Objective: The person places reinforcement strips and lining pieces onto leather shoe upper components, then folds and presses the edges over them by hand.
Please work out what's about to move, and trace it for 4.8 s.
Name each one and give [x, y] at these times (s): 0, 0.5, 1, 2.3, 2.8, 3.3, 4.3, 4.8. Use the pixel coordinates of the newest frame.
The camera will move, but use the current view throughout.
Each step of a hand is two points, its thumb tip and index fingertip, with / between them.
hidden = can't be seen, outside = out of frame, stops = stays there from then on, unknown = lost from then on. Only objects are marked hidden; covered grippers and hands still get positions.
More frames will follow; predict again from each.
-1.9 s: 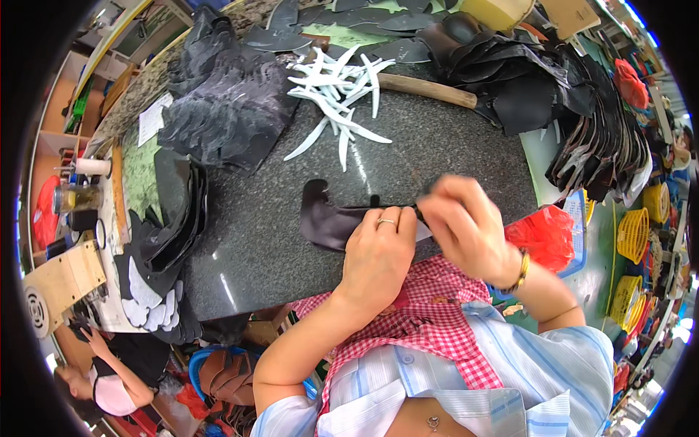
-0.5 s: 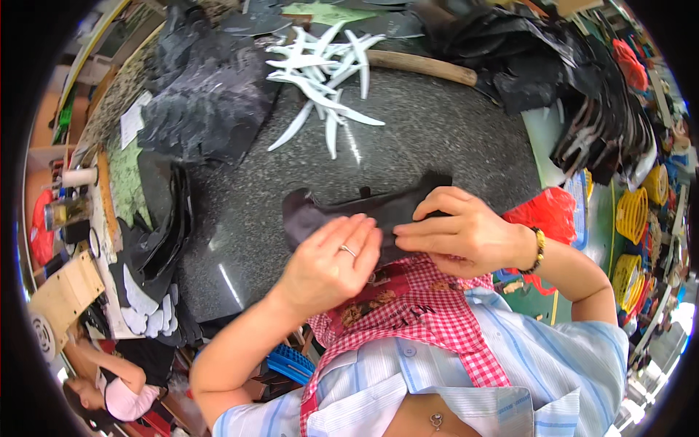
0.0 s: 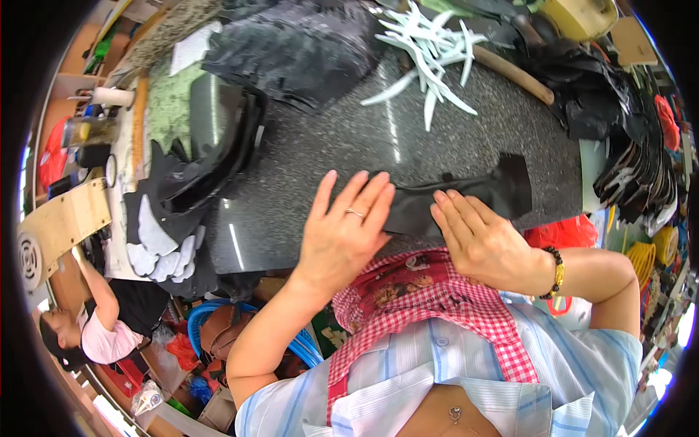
black leather shoe upper: [431, 205] [184, 162] [199, 148] stops
black leather shoe upper: hidden hidden [544, 62] [627, 115] [466, 187] [443, 192] [474, 208] [474, 208]
black leather shoe upper: hidden hidden hidden hidden [472, 116] [554, 99] [565, 105] [565, 105]
curled black leather piece: hidden hidden hidden hidden [565, 42] [565, 42] [524, 1] outside
left hand: [382, 236]/[389, 188] [194, 201]/[200, 183] [537, 44]/[517, 5] [595, 119]/[601, 119] [467, 227]/[484, 218] [447, 246]/[459, 228] [456, 177]/[415, 96] [440, 2]/[432, 1]
right hand: [463, 241]/[447, 206] [577, 67]/[575, 30] [563, 92]/[559, 76] [564, 45]/[564, 34] [482, 131]/[490, 97] [549, 83]/[554, 77] outside [549, 11]/outside

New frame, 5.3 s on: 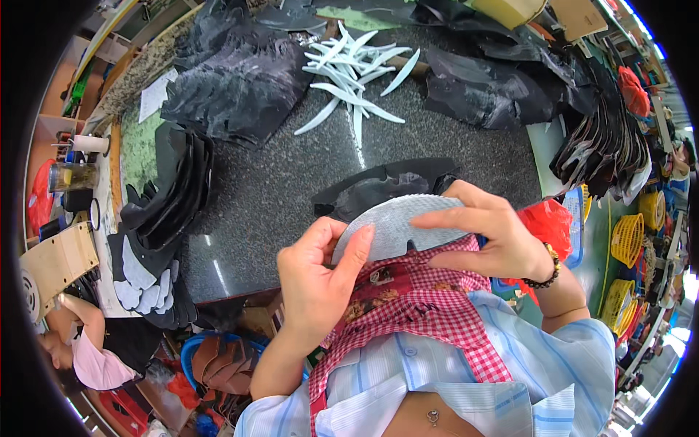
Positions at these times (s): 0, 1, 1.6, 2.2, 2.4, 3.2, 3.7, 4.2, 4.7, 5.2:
black leather shoe upper: [384, 191] [388, 203] [404, 268] [369, 198] [389, 197] [373, 200] [372, 201] [363, 208] [378, 202] [376, 200]
grey crescent lining piece: [399, 226] [405, 233] [404, 227] [402, 221] [392, 232] [387, 238] [385, 240] [406, 234] [410, 233] [414, 227]
white curved reinforcement strip: hidden hidden hidden [347, 103] [345, 121] [380, 219] [378, 220] [370, 223] [388, 216] [391, 215]
left hand: [366, 230]/[361, 242] [377, 275]/[371, 262] [400, 292]/[403, 259] [379, 260]/[378, 233] [360, 199]/[341, 174] [355, 231]/[353, 235] [352, 233]/[351, 230] [406, 266]/[379, 226] [412, 260]/[389, 222] [417, 255]/[404, 213]
right hand: [440, 247]/[423, 220] [417, 269]/[404, 241] [423, 276]/[420, 250] [362, 120]/[371, 105] [375, 121]/[378, 114] [411, 217]/[404, 204] [407, 215]/[413, 194] [383, 205]/[362, 157] [423, 213]/[425, 204] [406, 193]/[393, 167]

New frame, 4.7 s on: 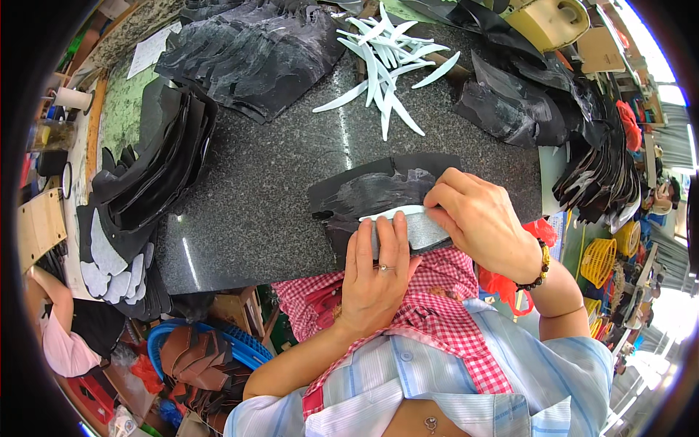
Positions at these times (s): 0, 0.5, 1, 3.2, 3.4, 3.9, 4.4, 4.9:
black leather shoe upper: [388, 194] [388, 193] [397, 227] [393, 216] [399, 221] [372, 238] [383, 238] [387, 238]
left hand: [412, 258]/[398, 218] [417, 254]/[413, 210] [395, 262]/[391, 237] [411, 236]/[411, 216] [403, 212]/[401, 207] [410, 247]/[414, 219] [417, 251]/[420, 223] [418, 255]/[417, 226]
right hand: [436, 213]/[440, 204] [424, 190]/[419, 162] [424, 261]/[420, 244] [442, 231]/[452, 184] [432, 256]/[429, 231] [438, 231]/[435, 216] [438, 212]/[444, 201] [449, 218]/[443, 194]

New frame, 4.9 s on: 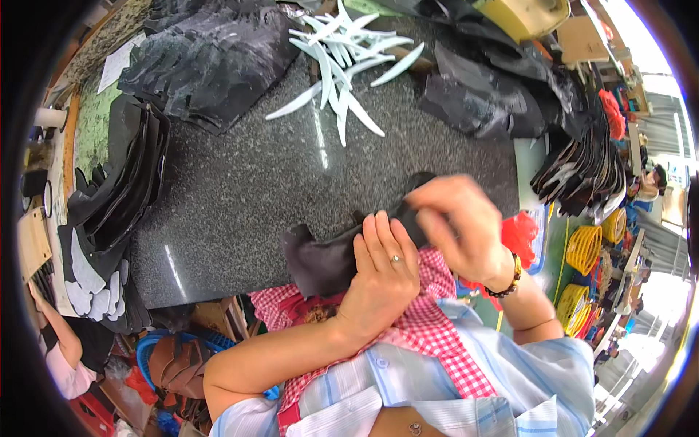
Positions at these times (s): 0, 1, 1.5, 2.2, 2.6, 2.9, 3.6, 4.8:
black leather shoe upper: [355, 243] [349, 191] [114, 169] stops
black leather shoe upper: [481, 98] [481, 98] [484, 106] [401, 207] [371, 195] stops
white curved reinforcement strip: [399, 66] [399, 66] [399, 66] [398, 70] [419, 85] [437, 119] stops
grey crescent lining piece: hidden hidden hidden hidden hidden hidden [432, 1] [378, 233]
grey crescent lining piece: hidden hidden hidden hidden hidden hidden [390, 12] [427, 73]
left hand: [389, 259]/[386, 229] [362, 255]/[349, 236] [271, 210]/[249, 169] [401, 254]/[411, 230] [396, 246]/[394, 213] [398, 251]/[393, 225] outside [345, 234]/[337, 235]
right hand: [418, 220]/[410, 196] [404, 169]/[373, 170] [474, 155]/[482, 128] [407, 102]/[401, 88] [428, 103]/[426, 80] [383, 5]/[378, 1] outside [414, 255]/[391, 235]

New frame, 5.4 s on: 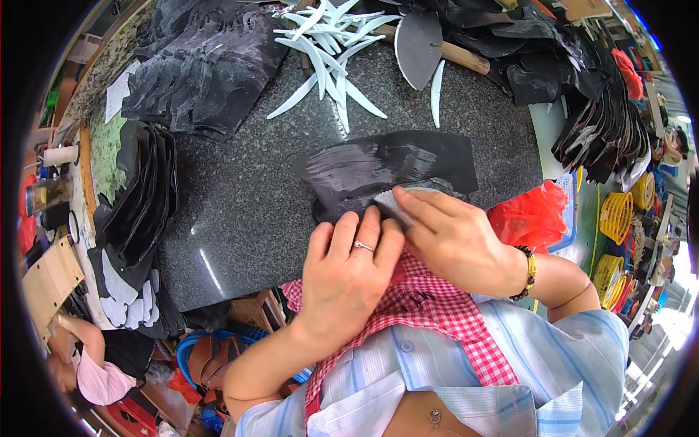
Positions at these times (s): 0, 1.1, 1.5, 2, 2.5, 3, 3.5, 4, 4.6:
black leather shoe upper: [388, 175] [425, 201] [378, 178] [374, 180] [370, 175] [363, 181] [381, 208] [381, 204] [382, 220]
white curved reinforcement strip: [437, 93] [438, 96] [420, 205] [381, 203] [384, 195] [382, 193] hidden hidden hidden
grey crescent lining piece: [402, 208] [445, 229] [400, 217] [387, 227] [394, 220] [415, 205] [400, 217] [384, 229] hidden
left hand: [384, 254]/[381, 236] [391, 286]/[403, 264] [403, 264]/[385, 214] [358, 221]/[349, 224] [370, 216]/[358, 216] [412, 244]/[379, 204] [411, 243]/[390, 215] [376, 260]/[363, 223] [337, 213]/[328, 209]
right hand: [412, 247]/[402, 209] [449, 121]/[435, 111] [451, 185]/[449, 173] [415, 205]/[408, 193] [409, 184]/[412, 155] [385, 154]/[362, 117] [409, 228]/[385, 187] [408, 233]/[386, 201] [389, 247]/[368, 206]

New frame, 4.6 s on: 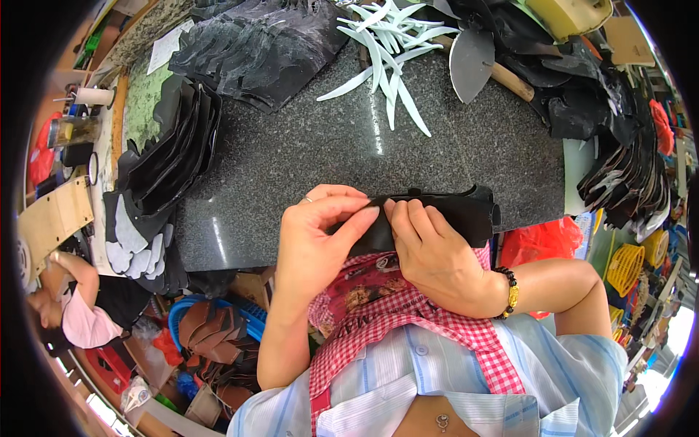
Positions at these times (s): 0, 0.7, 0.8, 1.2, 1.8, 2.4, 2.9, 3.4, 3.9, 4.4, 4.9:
black leather shoe upper: [410, 219] [396, 212] [381, 216] [407, 201] [411, 202] [415, 198] [411, 201] [408, 205] [410, 206] [407, 216] [415, 208]
left hand: [370, 203]/[360, 198] [348, 205]/[350, 180] [366, 242]/[362, 201] [432, 250]/[424, 199] [439, 234]/[442, 209] [450, 182]/[433, 183] [440, 185]/[423, 187] [431, 198]/[431, 180] [466, 186]/[455, 178] [423, 223]/[431, 194] [424, 202]/[429, 189]
right hand: [409, 247]/[398, 203] [388, 264]/[372, 198] [421, 272]/[399, 215] [456, 247]/[448, 204] [464, 249]/[463, 224] [450, 240]/[453, 212] [450, 224]/[456, 214] [447, 247]/[449, 207] [434, 254]/[438, 235] [451, 239]/[448, 207] [480, 194]/[480, 192]

